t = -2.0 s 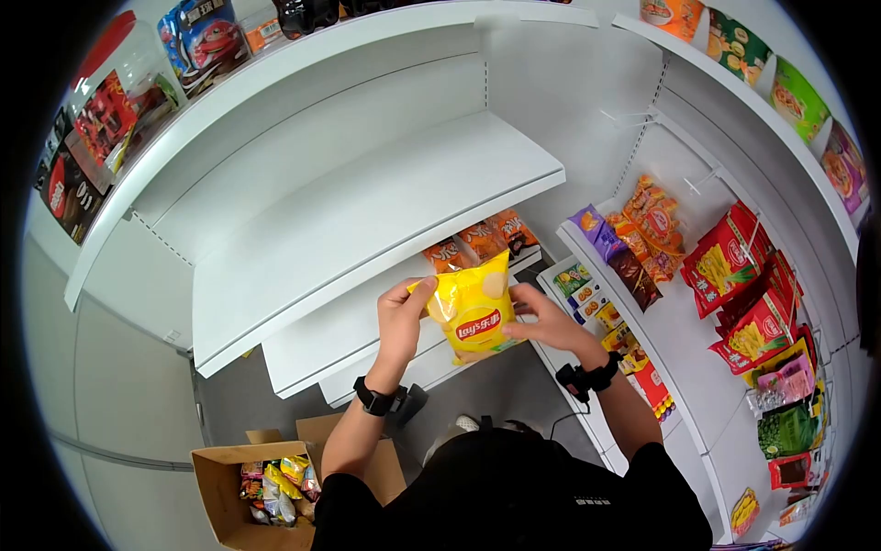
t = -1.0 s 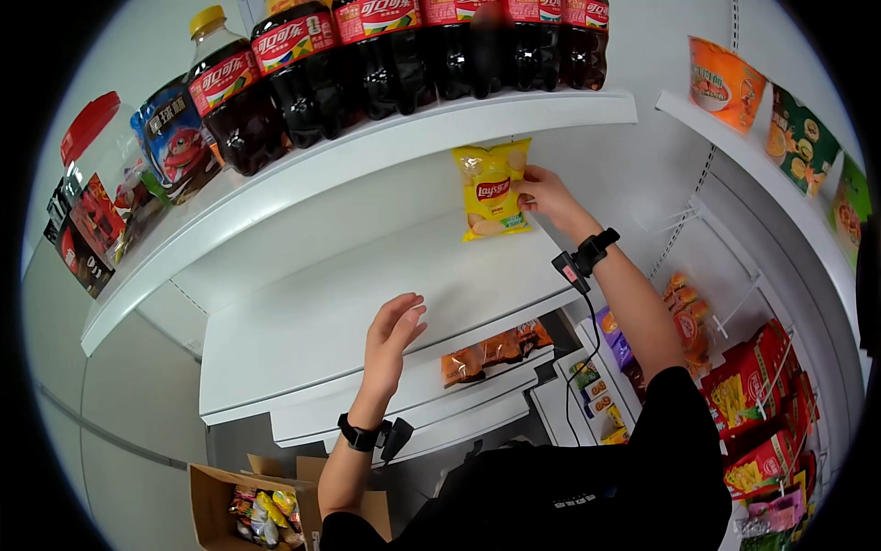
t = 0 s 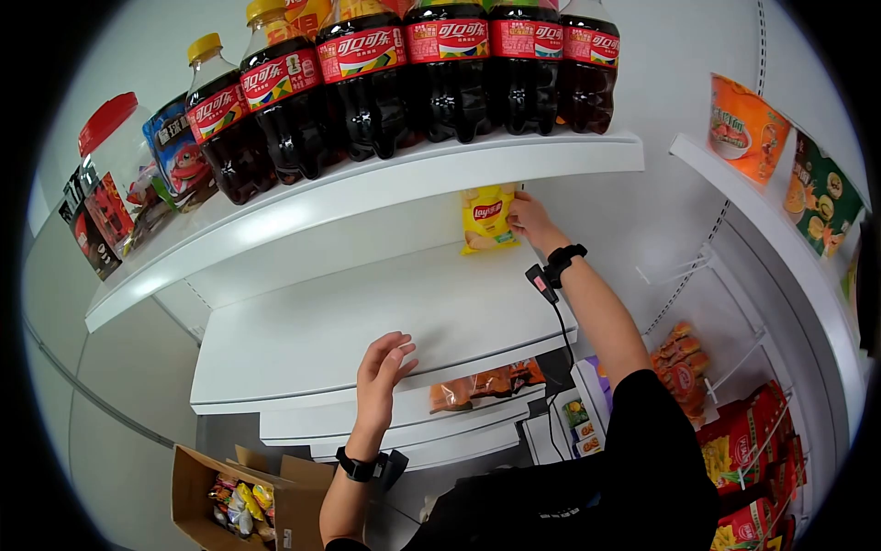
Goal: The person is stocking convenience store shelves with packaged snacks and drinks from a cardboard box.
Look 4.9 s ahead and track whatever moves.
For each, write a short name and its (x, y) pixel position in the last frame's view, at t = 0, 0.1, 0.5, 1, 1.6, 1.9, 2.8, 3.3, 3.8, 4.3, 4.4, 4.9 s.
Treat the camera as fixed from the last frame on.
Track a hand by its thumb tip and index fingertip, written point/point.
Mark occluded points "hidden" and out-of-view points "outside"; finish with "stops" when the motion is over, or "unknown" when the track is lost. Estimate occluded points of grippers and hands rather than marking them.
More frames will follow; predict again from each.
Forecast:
left hand: (395, 351)/(401, 335) (397, 351)/(403, 335) (411, 357)/(416, 343) (388, 417)/(395, 412) (310, 550)/(316, 545) outside outside (248, 550)/(253, 550) (246, 525)/(255, 527) (255, 516)/(263, 519) stops
right hand: (510, 204)/(506, 196) (515, 203)/(513, 196) (537, 228)/(533, 224) (505, 315)/(493, 308) (390, 450)/(381, 448) (337, 507)/(332, 503) (265, 494)/(279, 496) (244, 476)/(254, 481) (249, 479)/(263, 481) stops

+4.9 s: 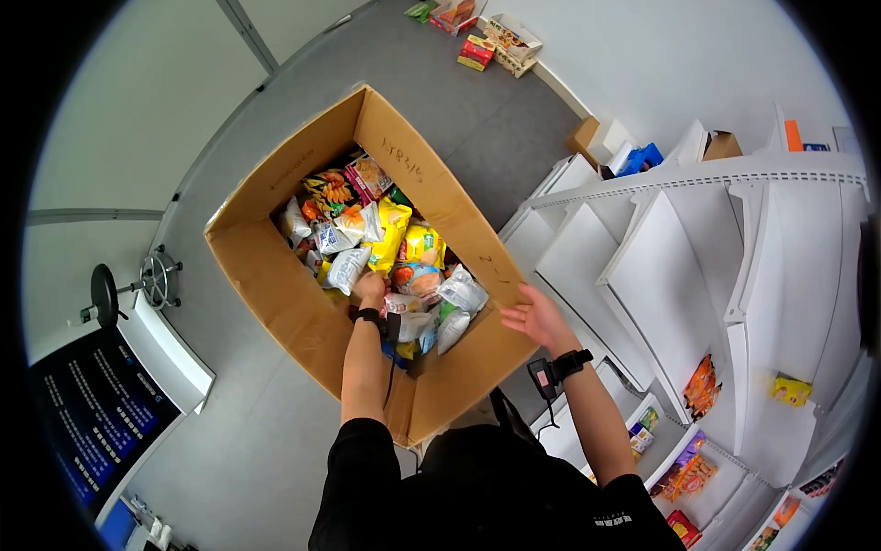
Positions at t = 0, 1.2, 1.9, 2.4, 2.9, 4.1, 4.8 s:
yellow Lay's chip bag: (388, 234) (622, 396) (692, 439) (722, 440) (740, 450) (784, 408) (783, 409)
left hand: (382, 271)/(383, 272) (576, 448)/(575, 440) (664, 472)/(677, 441) (700, 455)/(712, 433) (721, 457)/(735, 439) (746, 453)/(757, 437) (747, 453)/(757, 438)
right hand: (523, 286)/(513, 289) (648, 438)/(635, 404) (704, 468)/(710, 444) (727, 468)/(732, 451) (743, 473)/(742, 463) (784, 425)/(783, 416) (784, 427)/(782, 417)

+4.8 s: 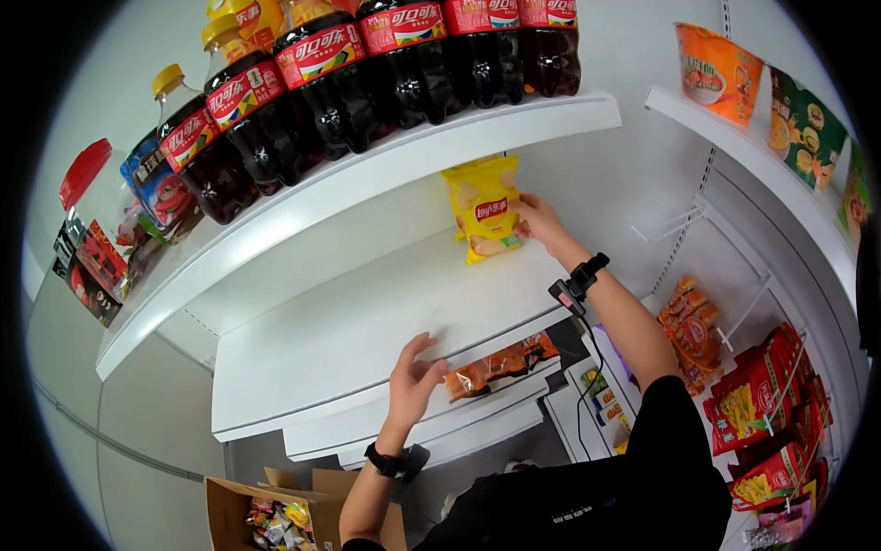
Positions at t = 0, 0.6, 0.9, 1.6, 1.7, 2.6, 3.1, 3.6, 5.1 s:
yellow Lay's chip bag: (296, 514) (296, 514) (296, 514) (296, 514) (296, 514) (296, 514) (296, 514) (296, 514) (262, 523)
left hand: (443, 364)/(429, 337) (430, 388)/(430, 377) (396, 432)/(396, 424) outside outside outside outside (287, 529)/(295, 530) (260, 523)/(264, 526)
right hand: (511, 202)/(511, 201) (562, 235)/(556, 230) (560, 304)/(551, 302) (437, 481)/(435, 481) (411, 495)/(410, 495) (291, 495)/(310, 492) (286, 497)/(300, 498) (291, 495)/(307, 496) (281, 497)/(294, 496)

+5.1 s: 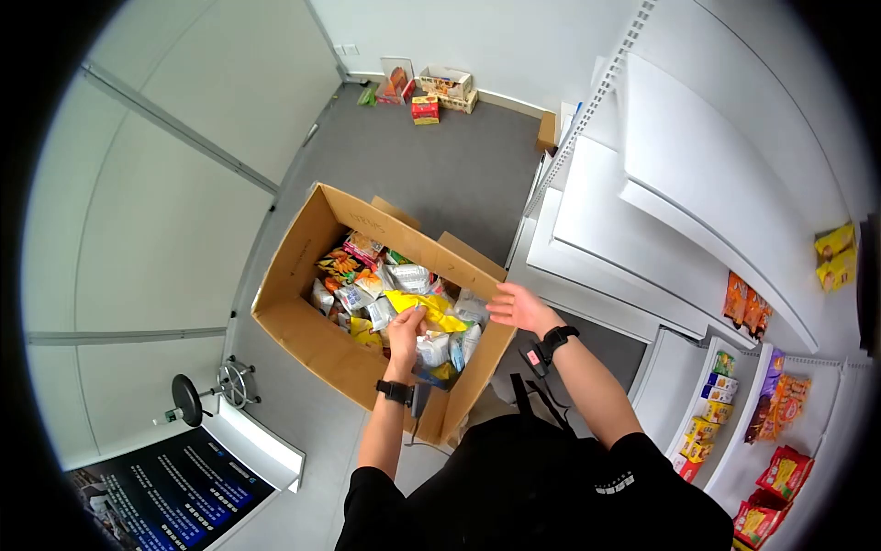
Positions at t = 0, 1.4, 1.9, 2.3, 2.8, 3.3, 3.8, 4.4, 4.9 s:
yellow Lay's chip bag: (424, 310) (736, 427) (749, 393) (743, 412) (738, 421) (794, 385) (845, 326) (842, 294) (839, 293)
left hand: (421, 308)/(425, 316) (717, 444)/(719, 409) (744, 411)/(744, 393) (737, 418)/(745, 395) (738, 431)/(746, 408) (769, 392)/(778, 371) (794, 367)/(800, 347) (800, 359)/(804, 340) (800, 352)/(803, 336)
right hand: (500, 286)/(499, 287) (752, 450)/(751, 435) (758, 431)/(754, 419) (748, 438)/(764, 417) (740, 442)/(750, 423) (797, 403)/(799, 393) (849, 341)/(845, 333) (849, 308)/(844, 299) (848, 314)/(844, 301)

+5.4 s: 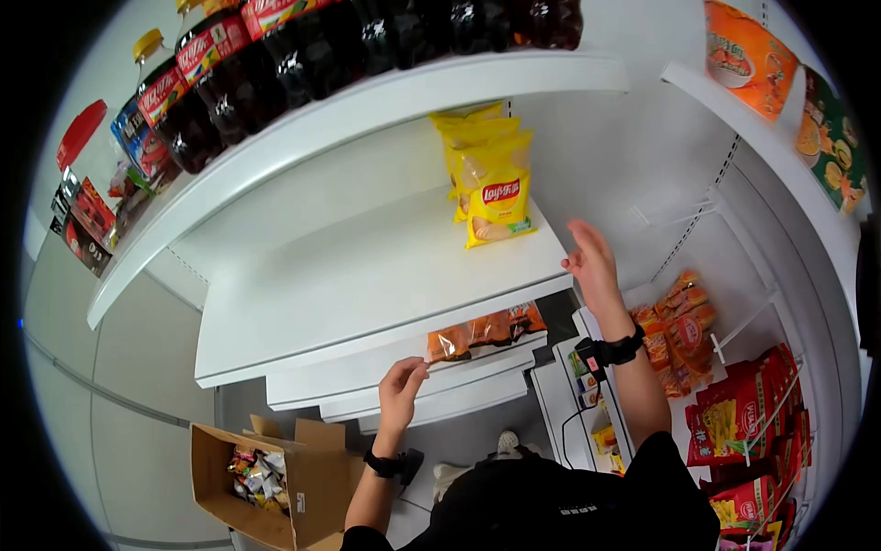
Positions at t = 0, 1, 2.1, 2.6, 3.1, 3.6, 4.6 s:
yellow Lay's chip bag: hidden (268, 501) (268, 501) (268, 501) (268, 501) (264, 498) (231, 476)
left hand: (419, 370)/(422, 361) (290, 549)/(292, 544) (261, 521)/(266, 521) (263, 498)/(271, 499) (252, 489)/(256, 494) (261, 493)/(262, 496) (220, 486)/(223, 483)
right hand: (579, 230)/(574, 224) (317, 452)/(319, 455) (258, 452)/(271, 444) (265, 456)/(274, 445) (267, 455)/(277, 440) (263, 455)/(273, 440) (235, 465)/(243, 447)

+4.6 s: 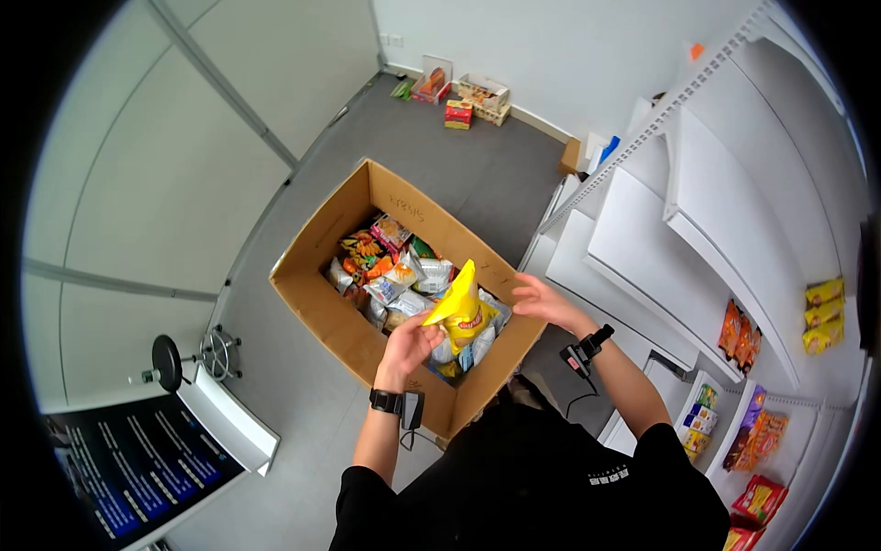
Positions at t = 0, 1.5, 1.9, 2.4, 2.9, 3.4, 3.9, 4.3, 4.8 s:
yellow Lay's chip bag: (461, 309) (679, 488) (696, 488) (737, 442) (770, 419) (822, 388) (823, 362) stops
left hand: (422, 315)/(432, 312) (673, 494)/(677, 474) (696, 488)/(698, 475) (739, 439)/(735, 434) (766, 425)/(767, 409) (810, 395)/(812, 379) (813, 367)/(813, 355) stops
right hand: (517, 312)/(518, 280) (678, 498)/(687, 479) (693, 497)/(702, 481) (734, 456)/(738, 444) (763, 430)/(763, 424) (817, 402)/(818, 394) (821, 374)/(820, 367) (820, 377)/(820, 368) (815, 378)/(817, 367)

